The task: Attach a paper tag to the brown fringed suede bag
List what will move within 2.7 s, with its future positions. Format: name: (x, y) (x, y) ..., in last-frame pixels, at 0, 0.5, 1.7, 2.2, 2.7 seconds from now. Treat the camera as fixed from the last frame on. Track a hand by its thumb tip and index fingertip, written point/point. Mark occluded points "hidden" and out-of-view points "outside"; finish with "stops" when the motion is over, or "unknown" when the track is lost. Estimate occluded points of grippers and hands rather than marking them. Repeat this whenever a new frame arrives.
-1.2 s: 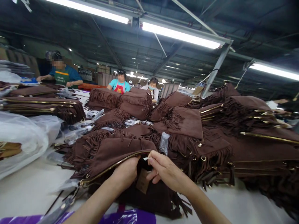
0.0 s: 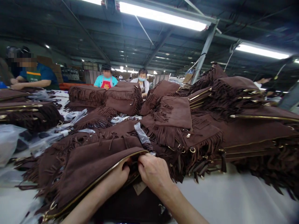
brown fringed suede bag: (103, 177) (102, 175) (100, 169) stops
right hand: (142, 162)/(140, 165) (143, 162)/(140, 163) (137, 160)/(136, 162) (137, 160)/(136, 163) (138, 167)/(130, 159)

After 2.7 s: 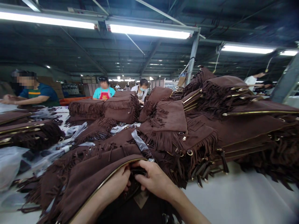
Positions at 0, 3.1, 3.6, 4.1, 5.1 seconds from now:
brown fringed suede bag: (103, 182) (110, 167) (114, 167) (111, 176) hidden
brown paper tag with string: (141, 198) (131, 165) (129, 176) (126, 187) hidden
right hand: (138, 177)/(131, 169) (136, 169)/(134, 174) (136, 174)/(132, 174) (134, 183)/(131, 178) unknown

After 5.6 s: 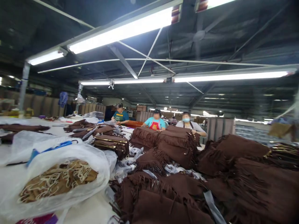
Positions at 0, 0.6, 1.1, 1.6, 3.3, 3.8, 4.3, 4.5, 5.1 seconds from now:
brown fringed suede bag: (166, 210) (166, 210) (166, 210) (166, 210) (166, 210) (166, 210) outside outside outside
small clear plastic piece: hidden hidden outside outside hidden (125, 192) hidden hidden hidden

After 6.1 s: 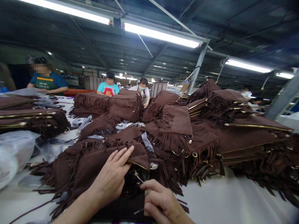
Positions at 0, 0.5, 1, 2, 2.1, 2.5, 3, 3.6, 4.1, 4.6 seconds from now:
brown paper tag with string: (148, 202) (146, 203) (145, 204) (145, 205) (144, 203) (144, 202) (144, 204) (141, 200) (136, 192) (142, 191)
left hand: (121, 173)/(132, 169) (128, 175)/(134, 178) (132, 172)/(136, 178) (125, 172)/(129, 179) (124, 173)/(128, 179) (123, 178)/(128, 185) (126, 178)/(134, 180) (126, 178)/(130, 182) (127, 178)/(127, 182) (122, 170)/(119, 176)
right hand: (145, 200)/(146, 213) (140, 189)/(141, 204) (153, 214)/(152, 223) (140, 176)/(137, 182) (140, 176)/(137, 183) (140, 177)/(137, 182) (140, 178)/(136, 181) (141, 179)/(140, 182) (136, 216)/(135, 191) (144, 195)/(142, 192)

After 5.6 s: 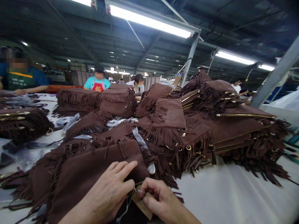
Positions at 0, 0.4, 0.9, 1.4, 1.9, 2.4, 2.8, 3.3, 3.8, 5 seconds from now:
brown paper tag with string: (143, 204) (142, 201) (145, 200) (146, 199) (147, 197) (147, 196) (142, 202) (140, 201) (135, 181) (149, 194)
left hand: (123, 190)/(130, 195) (118, 173)/(123, 184) (124, 179)/(133, 181) (124, 185)/(136, 185) (122, 190)/(127, 198) (125, 190)/(129, 197) (132, 182)/(127, 188) (134, 185)/(128, 191) (127, 186)/(129, 194) (144, 189)/(150, 186)
right hand: (148, 204)/(142, 201) (148, 204)/(141, 202) (152, 201)/(146, 200) (153, 200)/(147, 198) (151, 198)/(148, 195) (148, 195)/(149, 193) outside/(140, 199) (140, 194)/(134, 199) (137, 182)/(136, 177) (139, 200)/(138, 213)

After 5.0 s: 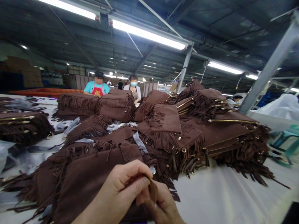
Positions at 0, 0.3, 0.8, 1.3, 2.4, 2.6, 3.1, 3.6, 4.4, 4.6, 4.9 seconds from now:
brown fringed suede bag: (100, 184) (101, 183) (103, 173) (103, 173) (111, 176) (110, 172) (110, 169) (113, 168) (111, 169) stops
brown paper tag with string: (150, 189) (150, 190) (161, 162) hidden (168, 188) (168, 187) (164, 186) stops
left hand: (146, 183)/(151, 181) (117, 190)/(130, 170) unknown
right hand: (142, 193)/(140, 207) (155, 182)/(153, 196) (171, 168)/(165, 178) (173, 185)/(156, 189) (155, 166)/(157, 173) (156, 162)/(157, 169) (153, 163)/(153, 168) (152, 163)/(152, 167) (152, 159)/(154, 163) (151, 163)/(153, 165) (149, 162)/(151, 165)

